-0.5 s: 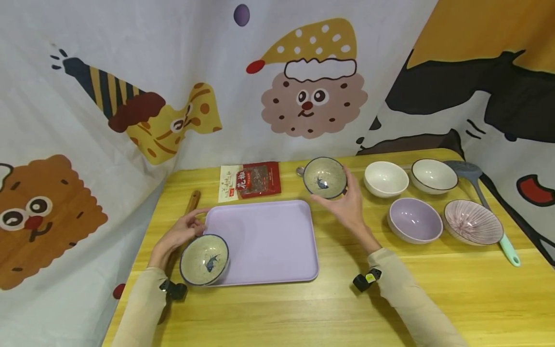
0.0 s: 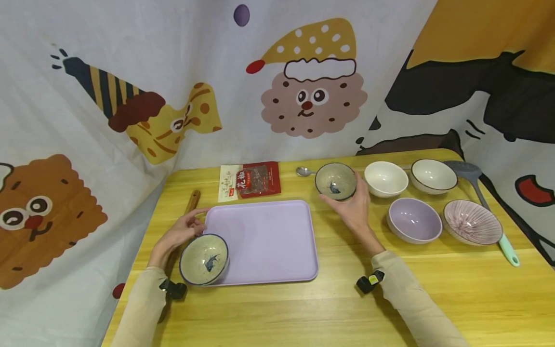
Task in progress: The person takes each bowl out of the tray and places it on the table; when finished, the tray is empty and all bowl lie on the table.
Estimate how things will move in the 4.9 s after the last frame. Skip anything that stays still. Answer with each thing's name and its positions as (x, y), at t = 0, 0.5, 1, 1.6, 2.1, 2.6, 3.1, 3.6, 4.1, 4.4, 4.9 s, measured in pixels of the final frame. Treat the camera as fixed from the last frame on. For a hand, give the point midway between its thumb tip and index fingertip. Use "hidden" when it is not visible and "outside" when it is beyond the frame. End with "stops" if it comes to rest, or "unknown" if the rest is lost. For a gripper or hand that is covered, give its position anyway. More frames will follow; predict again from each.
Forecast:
beige bowl with blue fish pattern: (204, 259) (204, 259) (204, 259) (204, 259) (204, 259) (204, 259) (204, 260) (205, 259) (221, 249) (236, 243) (265, 228)
right hand: (340, 184) (341, 184) (340, 180) (304, 181) (253, 207) (220, 236) (211, 257) (210, 259) (226, 250) (241, 244) (270, 229)

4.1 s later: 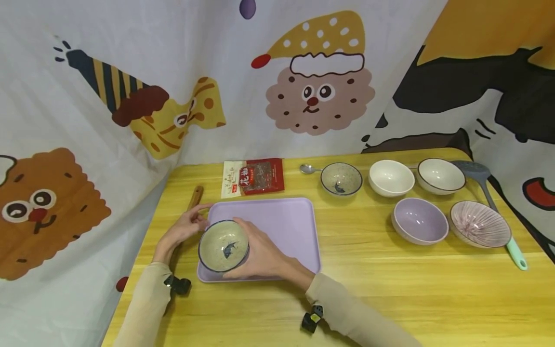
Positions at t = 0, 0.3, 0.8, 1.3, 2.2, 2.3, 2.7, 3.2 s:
beige bowl with blue fish pattern: (224, 246) (239, 240) (268, 225) (300, 218) (343, 224) (346, 225) (358, 227) (362, 228)
right hand: (229, 247) (243, 241) (273, 227) (305, 220) (348, 228) (351, 229) (362, 231) (367, 231)

